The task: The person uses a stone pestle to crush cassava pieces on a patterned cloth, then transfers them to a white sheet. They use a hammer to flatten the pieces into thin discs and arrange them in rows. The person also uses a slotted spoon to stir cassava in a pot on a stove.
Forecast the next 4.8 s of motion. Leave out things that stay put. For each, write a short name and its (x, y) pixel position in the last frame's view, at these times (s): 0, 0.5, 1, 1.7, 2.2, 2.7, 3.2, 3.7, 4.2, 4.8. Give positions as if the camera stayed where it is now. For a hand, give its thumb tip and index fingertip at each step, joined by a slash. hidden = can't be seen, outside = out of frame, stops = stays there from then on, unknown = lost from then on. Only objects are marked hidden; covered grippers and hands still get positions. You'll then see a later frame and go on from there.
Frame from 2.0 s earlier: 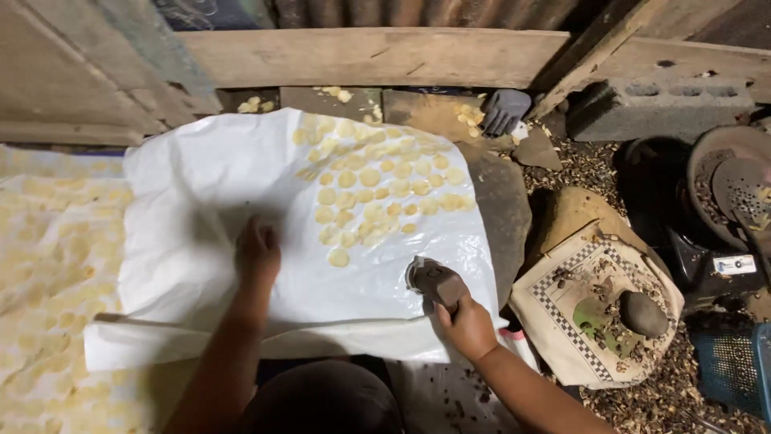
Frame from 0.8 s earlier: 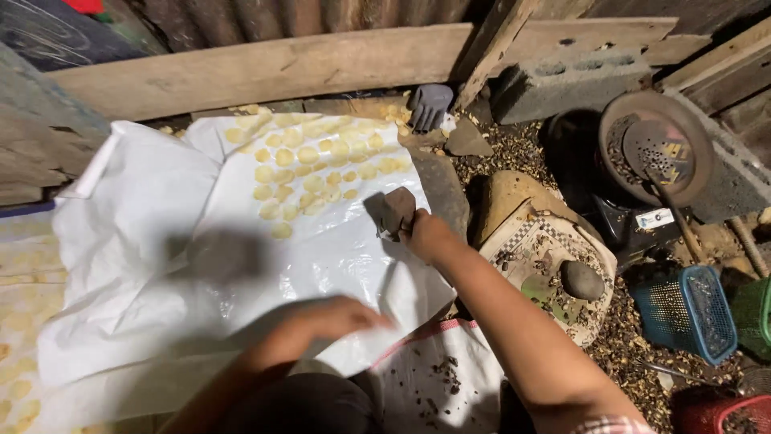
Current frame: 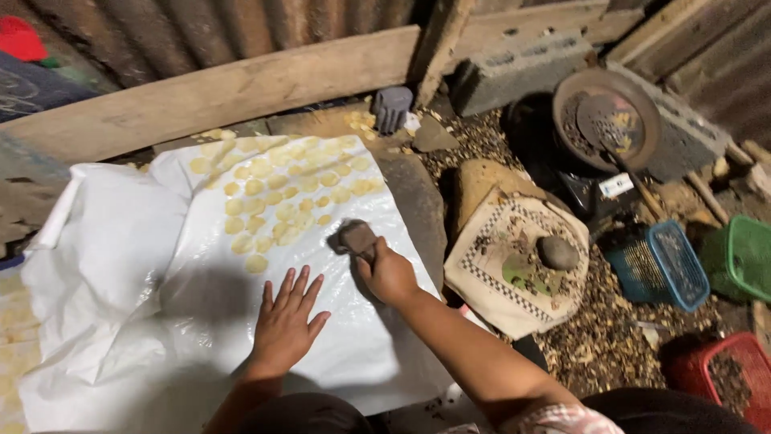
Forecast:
white plastic sheet with yellow discs: (229, 283) (300, 254) stops
slotted spoon with wooden handle: (612, 152) (612, 152) (619, 146) (628, 151) (662, 145) (650, 131) (650, 139) (619, 150) stops
left hand: (329, 315)/(319, 276) (274, 333)/(248, 298) (372, 324)/(372, 294) (399, 350)/(390, 320) (409, 358)/(402, 322) (429, 365)/(415, 326) (425, 368)/(420, 325) (447, 371)/(442, 326) (464, 316)/(461, 306) (508, 254)/(507, 248)
right hand: (361, 262)/(377, 248) (529, 254)/(540, 250) (629, 193)/(628, 191) (647, 194)/(641, 186) (670, 199)/(669, 190) (660, 194)/(662, 180) (658, 202)/(655, 184) (606, 210)/(605, 212) (541, 282)/(538, 270) (558, 266)/(560, 238)

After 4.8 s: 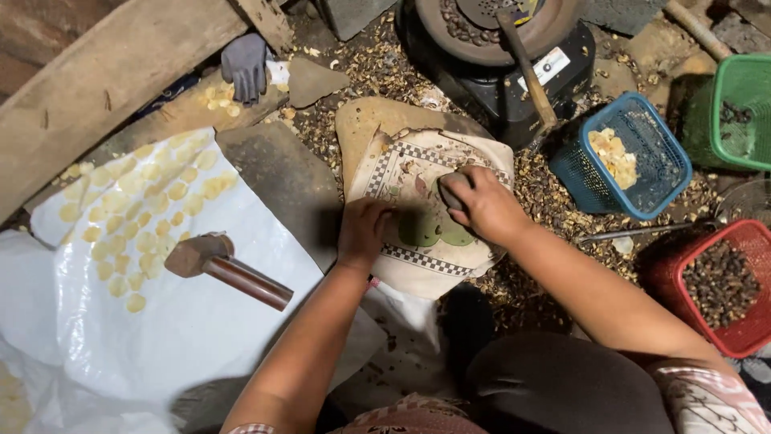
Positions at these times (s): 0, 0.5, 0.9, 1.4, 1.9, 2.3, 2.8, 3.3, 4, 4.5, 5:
rounded gray stone pestle: (455, 190) (447, 195) (421, 202) (433, 206) (413, 199) (423, 202) (412, 192) (412, 206) (403, 186) (381, 196) (386, 195)
left hand: (391, 214)/(390, 207) (418, 217)/(410, 209) (392, 214)/(393, 208) (391, 213)/(391, 207) (395, 214)/(392, 206) (403, 212)/(396, 206) (386, 216)/(385, 209) (397, 208)/(392, 203) (375, 213)/(376, 203) (392, 227)/(358, 200) (392, 228)/(367, 197)
right hand: (453, 213)/(447, 178) (444, 209)/(445, 179) (420, 219)/(418, 190) (432, 221)/(433, 195) (412, 212)/(408, 187) (424, 214)/(420, 188) (412, 211)/(406, 184) (412, 223)/(407, 198) (404, 201)/(402, 176) (388, 215)/(380, 187) (388, 212)/(383, 186)

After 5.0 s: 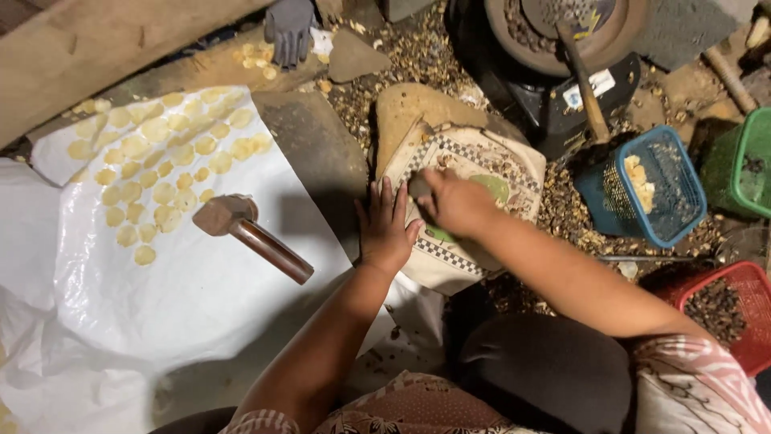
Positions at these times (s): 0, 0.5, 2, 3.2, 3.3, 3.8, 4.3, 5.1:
metal-headed hammer: (248, 234) (248, 234) (248, 234) (248, 234) (248, 234) (248, 234) (241, 225) (282, 163)
rounded gray stone pestle: (422, 187) (446, 233) (481, 163) stops
left hand: (422, 220)/(404, 185) (420, 235)/(429, 215) (414, 203)/(418, 198) (431, 211)/(453, 210) (434, 215)/(451, 213) (203, 178)/(219, 162) (165, 252)/(164, 240) (228, 194)/(226, 190)
right hand: (425, 204)/(423, 177) (450, 252)/(449, 228) (456, 219)/(460, 220) (477, 215)/(470, 204) (472, 223)/(467, 216) (455, 220)/(439, 204) (231, 249)/(248, 234) (271, 189)/(289, 183)

